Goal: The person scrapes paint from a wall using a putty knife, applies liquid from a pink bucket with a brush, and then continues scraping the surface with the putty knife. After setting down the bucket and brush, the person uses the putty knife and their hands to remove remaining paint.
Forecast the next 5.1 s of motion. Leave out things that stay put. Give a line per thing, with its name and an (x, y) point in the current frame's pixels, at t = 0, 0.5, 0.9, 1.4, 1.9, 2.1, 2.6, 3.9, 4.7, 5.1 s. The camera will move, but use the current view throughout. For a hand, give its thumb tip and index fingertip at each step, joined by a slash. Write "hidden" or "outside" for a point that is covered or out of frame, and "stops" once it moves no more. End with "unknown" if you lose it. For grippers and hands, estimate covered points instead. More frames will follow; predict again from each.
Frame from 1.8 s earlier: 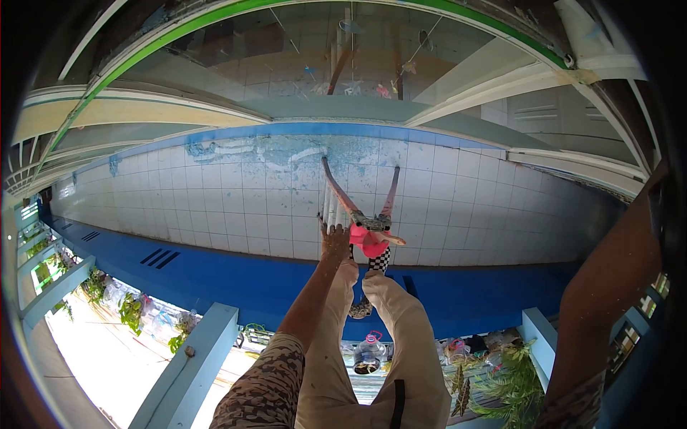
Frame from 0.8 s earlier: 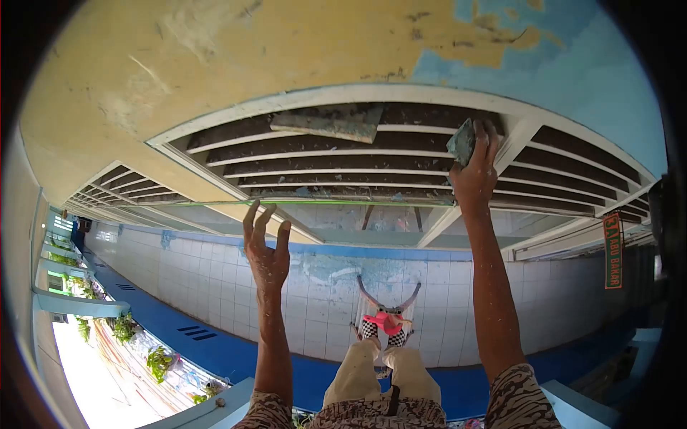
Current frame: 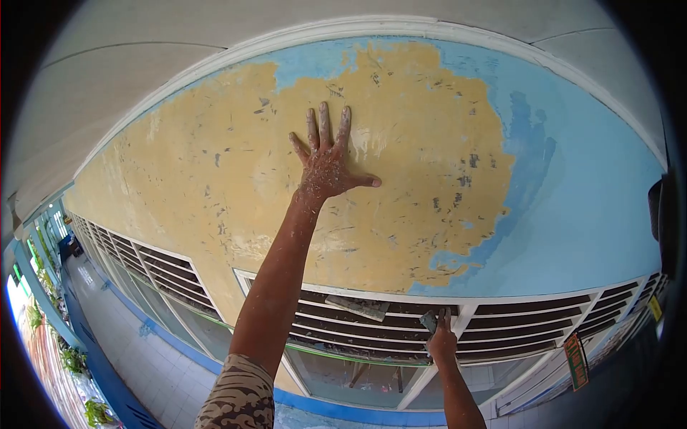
paint-crusted putty knife with long handle: (433, 323) (445, 298) (398, 144) (379, 122) (381, 112) (370, 104) (380, 106) (354, 108) (347, 121) (319, 120)
left hand: (379, 187)/(346, 111) (379, 187)/(344, 113) (378, 187)/(345, 112) (364, 142)/(308, 103) (365, 144)/(305, 105) (365, 145)/(299, 107) (365, 144)/(296, 109) (358, 140)/(296, 109) (356, 104)/(333, 82) (332, 109)/(314, 84)
right hand: (433, 337)/(443, 311) (434, 288)/(431, 288) (379, 110)/(380, 125) (358, 85)/(356, 100) (347, 83)/(351, 97) (340, 79)/(344, 93) (340, 79)/(344, 94) (324, 76)/(328, 90) (322, 78)/(340, 84) (377, 61)/(376, 44)

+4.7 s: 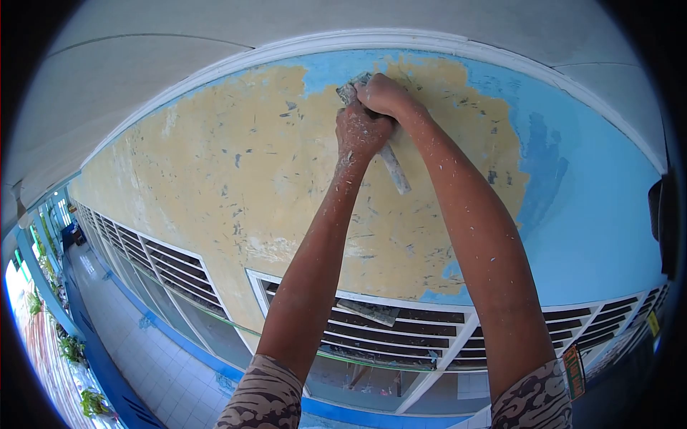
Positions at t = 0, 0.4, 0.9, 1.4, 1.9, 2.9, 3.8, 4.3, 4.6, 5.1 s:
paint-crusted putty knife with long handle: (374, 131) (347, 129) (331, 132) (329, 126) (329, 132) (313, 129) (295, 113) (301, 128) (301, 127) (287, 103)
left hand: (385, 115)/(362, 91) (361, 119)/(344, 92) (346, 114)/(342, 93) (343, 110)/(340, 88) (341, 111)/(336, 89) (325, 104)/(317, 85) (312, 99)/(310, 79) (316, 107)/(313, 86) (315, 98)/(312, 77) (305, 86)/(306, 65)
right hand: (352, 87)/(368, 93) (408, 75)/(408, 58) (410, 82)/(399, 60) (410, 83)/(400, 60) (410, 83)/(400, 61) (393, 89)/(388, 60) stops

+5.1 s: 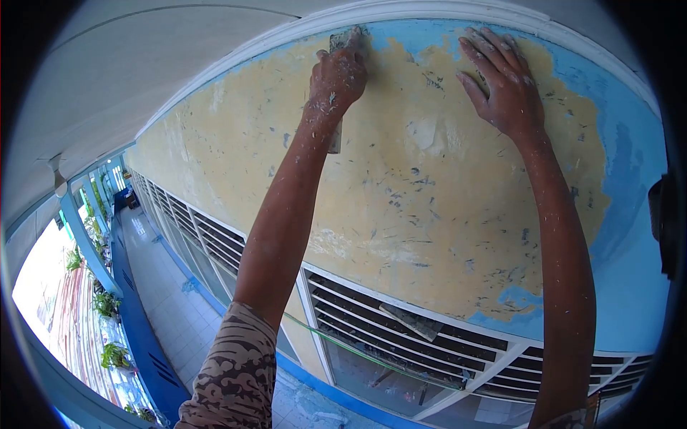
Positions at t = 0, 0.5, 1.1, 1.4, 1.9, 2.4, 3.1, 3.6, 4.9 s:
paint-crusted putty knife with long handle: (340, 78) (347, 93) (366, 105) (364, 99) (365, 98) (369, 98) (359, 115) (335, 84) (343, 110)
left hand: (361, 60)/(361, 36) (367, 63)/(365, 42) (382, 77)/(381, 55) (383, 73)/(381, 47) (383, 79)/(384, 53) (388, 73)/(381, 64) (375, 86)/(367, 76) (352, 66)/(346, 60) (359, 86)/(355, 70)

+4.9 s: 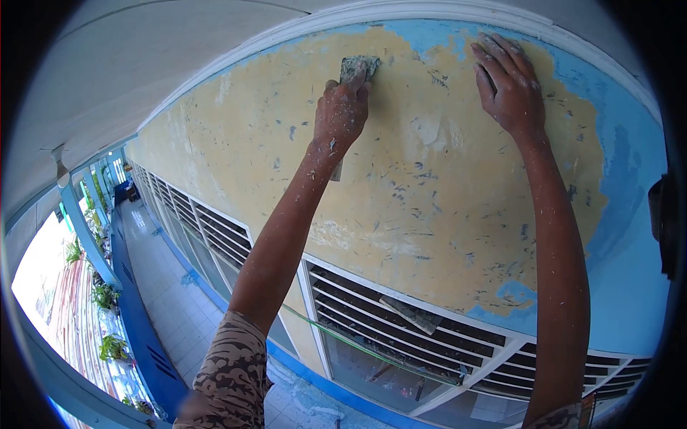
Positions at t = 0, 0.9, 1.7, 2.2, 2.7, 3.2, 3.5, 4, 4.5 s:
paint-crusted putty knife with long handle: (350, 104) (341, 85) (346, 74) (386, 89) (388, 80) (382, 81) (381, 83) (383, 83) (374, 73)
left hand: (366, 82)/(362, 66) (356, 59)/(350, 48) (366, 54)/(360, 46) (402, 72)/(395, 58) (405, 62)/(400, 66) (406, 60)/(394, 61) (402, 61)/(390, 60) (398, 55)/(392, 53) (391, 51)/(382, 46)

